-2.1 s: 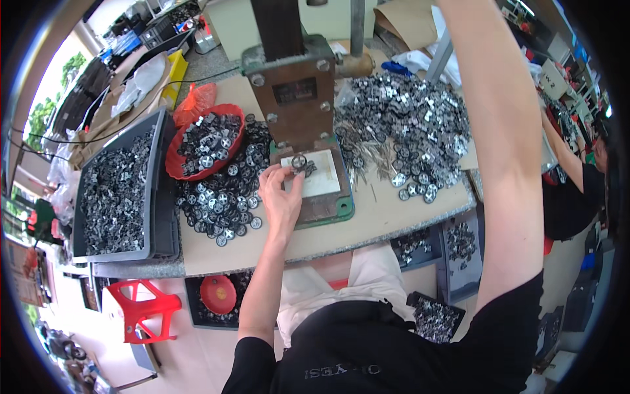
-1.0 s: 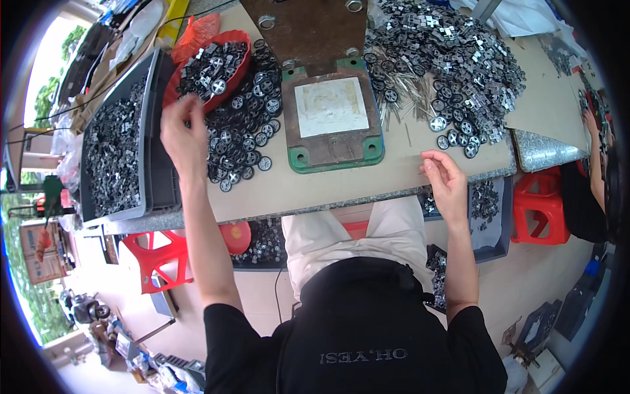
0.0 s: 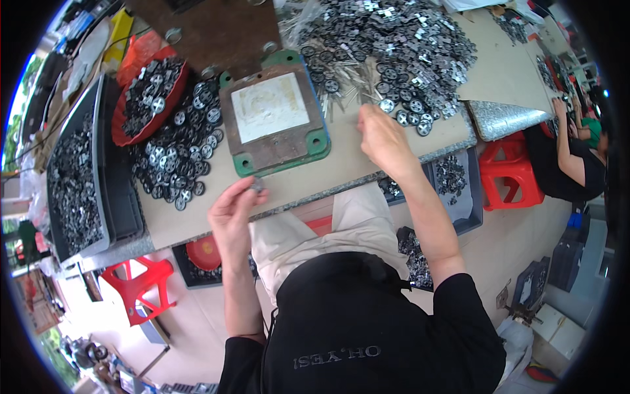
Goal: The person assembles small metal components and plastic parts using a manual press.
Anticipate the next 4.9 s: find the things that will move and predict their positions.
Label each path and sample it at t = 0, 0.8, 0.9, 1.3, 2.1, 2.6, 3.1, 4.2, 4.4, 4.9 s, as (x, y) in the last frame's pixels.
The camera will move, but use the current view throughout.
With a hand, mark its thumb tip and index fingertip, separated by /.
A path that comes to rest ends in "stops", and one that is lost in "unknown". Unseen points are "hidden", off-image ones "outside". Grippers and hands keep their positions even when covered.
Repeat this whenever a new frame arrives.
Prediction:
black and silver toy wheel: (257, 185) (312, 188) (313, 188) (315, 190) (312, 186) (318, 183) stops
thin metal axle pin: hidden (323, 175) (323, 175) (325, 187) (322, 177) (329, 173) (337, 169) (337, 177) stops
small grey chassis block: hidden hidden hidden hidden hidden hidden (369, 132) (356, 162) stops
left hand: (250, 191)/(248, 176) (306, 198)/(307, 170) (306, 197)/(306, 171) (314, 201)/(311, 173) (305, 191)/(308, 169) unknown
right hand: (365, 126)/(363, 121) (328, 176)/(325, 164) (328, 177)/(326, 167) (330, 186)/(330, 179) (377, 103)/(379, 89) (385, 59)/(389, 50) (379, 129)/(366, 121) (357, 166)/(354, 152) (356, 169)/(355, 155) (353, 171)/(351, 159)

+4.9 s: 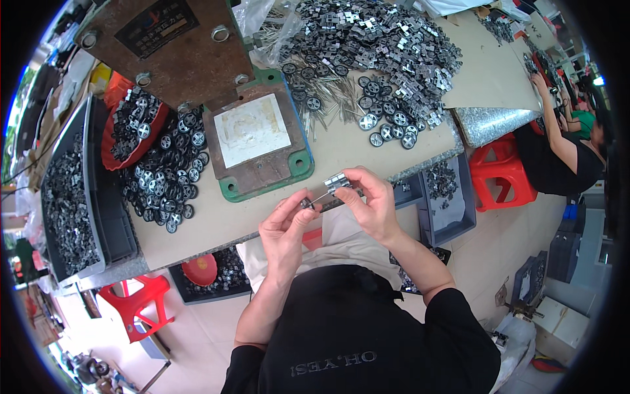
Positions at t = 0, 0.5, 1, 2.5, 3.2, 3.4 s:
small grey chassis block: (338, 183) (336, 181) (336, 187) (315, 198) stops
right hand: (339, 189)/(337, 177) (340, 191)/(334, 178) (340, 196)/(332, 184) (339, 197)/(326, 177) (327, 204)/(320, 184) (324, 203)/(320, 185)

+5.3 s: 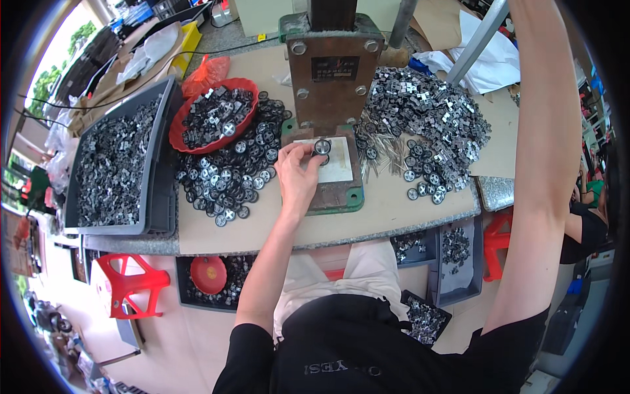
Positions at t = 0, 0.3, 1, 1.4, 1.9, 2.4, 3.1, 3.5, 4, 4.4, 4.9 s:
black and silver toy wheel: (322, 159) (318, 161) (307, 166) hidden hidden hidden hidden hidden hidden hidden hidden
small grey chassis block: (321, 154) (319, 159) (302, 153) (216, 117) hidden hidden hidden hidden hidden hidden hidden
black and silver toy wheel: (322, 147) (320, 152) (294, 145) hidden hidden hidden hidden hidden hidden hidden hidden
metal press lever: hidden (451, 127) (414, 38) (404, 21) stops
black and silver toy wheel: hidden hidden hidden hidden (268, 171) (308, 224) (343, 237) (347, 236) (346, 233) (344, 230) (351, 232)
thin metal axle pin: hidden hidden hidden hidden hidden (380, 160) (350, 232) (355, 232) (355, 228) (353, 224) (365, 225)
small grey chassis block: hidden hidden hidden hidden hidden hidden hidden hidden hidden (417, 128) (385, 210)
left hand: (323, 159)/(316, 151) (324, 158)/(316, 151) (296, 156)/(292, 148) (219, 132)/(208, 125) (264, 174)/(262, 162) (301, 217)/(308, 203) (337, 241)/(345, 224) (347, 242)/(346, 221) (342, 237)/(345, 219) (338, 234)/(342, 216) (348, 237)/(350, 219)

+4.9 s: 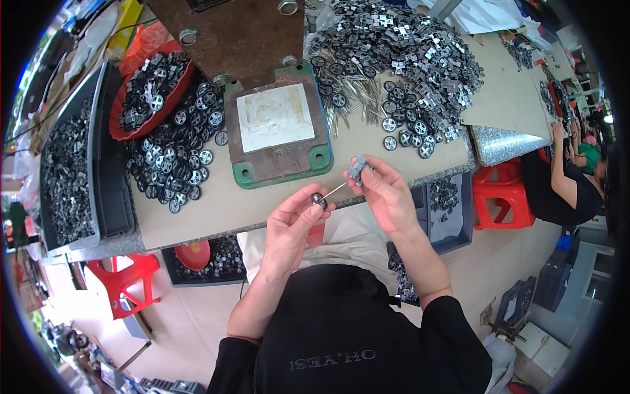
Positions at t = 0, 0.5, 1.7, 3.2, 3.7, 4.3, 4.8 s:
black and silver toy wheel: (319, 201) (314, 202) (319, 204) (309, 202) (305, 202) (307, 197) (311, 204)
thin metal axle pin: (335, 190) (329, 192) (335, 193) (318, 198) (314, 198) (318, 195) hidden
small grey chassis block: (358, 170) (347, 176) (358, 179) (344, 192) (341, 193) (343, 190) (338, 191)
left hand: (315, 208)/(316, 184) (314, 209)/(313, 187) (319, 213)/(320, 194) (305, 204)/(310, 190) (305, 207)/(304, 188) (307, 202)/(302, 179) (309, 207)/(312, 185)
right hand: (365, 171)/(354, 158) (356, 178)/(345, 164) (359, 187)/(354, 170) (344, 199)/(340, 186) (342, 199)/(337, 187) (346, 198)/(339, 184) (336, 203)/(330, 192)

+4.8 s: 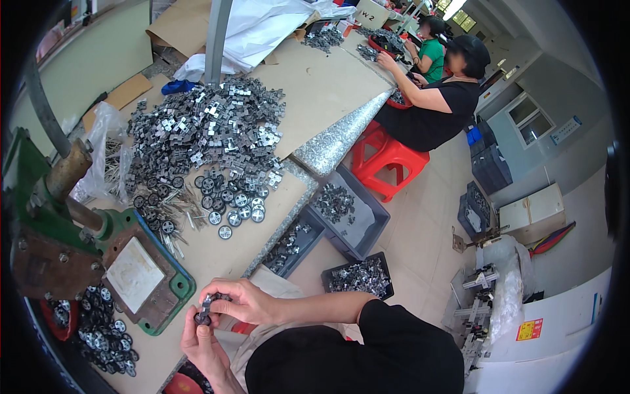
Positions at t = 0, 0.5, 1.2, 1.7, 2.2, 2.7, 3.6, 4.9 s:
black and silver toy wheel: (203, 319) (194, 321) (192, 316) (192, 313) (189, 314) (196, 313) (211, 312) hidden
small grey chassis block: (209, 301) (200, 314) (205, 316) (204, 313) (200, 314) (199, 315) (217, 303) (207, 304)
black and silver toy wheel: hidden hidden hidden hidden hidden hidden (223, 287) (208, 292)
left hand: (202, 324)/(194, 304) (199, 324)/(189, 305) (198, 321)/(189, 306) (196, 317)/(189, 304) (193, 317)/(186, 304) (196, 318)/(188, 306) (218, 310)/(212, 300) (216, 308)/(206, 294)
right hand: (214, 311)/(204, 306) (209, 319)/(198, 311) (221, 219)/(212, 210) (216, 222)/(210, 216) (204, 267)/(199, 261) (209, 275)/(198, 265) (230, 293)/(210, 283) (220, 305)/(211, 292)

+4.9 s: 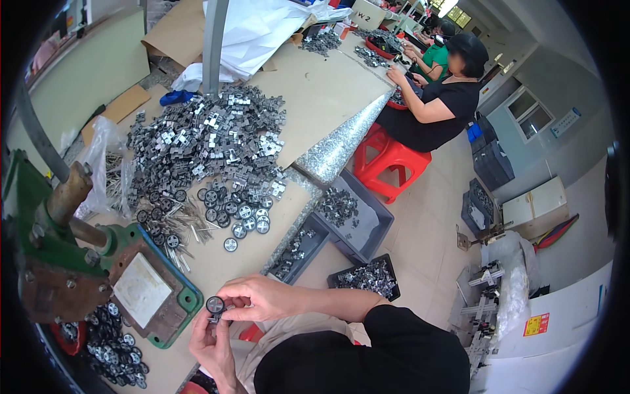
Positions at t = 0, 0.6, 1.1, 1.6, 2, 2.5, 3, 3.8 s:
small grey chassis block: (215, 316) (195, 314) (212, 317) stops
black and silver toy wheel: (215, 304) (182, 314) (200, 318) (199, 316) (198, 316) (199, 315) (199, 311) (198, 318)
left hand: (223, 319)/(212, 306) (191, 318)/(178, 312) (210, 320)/(195, 312) (207, 318)/(196, 310) (208, 319)/(197, 310) (205, 317)/(198, 311) (205, 315)/(196, 308) (210, 319)/(200, 313)
right hand: (227, 317)/(218, 304) (216, 293)/(212, 284) (216, 288)/(216, 285) (278, 199)/(277, 182) (349, 105)/(350, 100) (335, 119)/(336, 111) (301, 157)/(300, 153) (301, 155)/(298, 155)

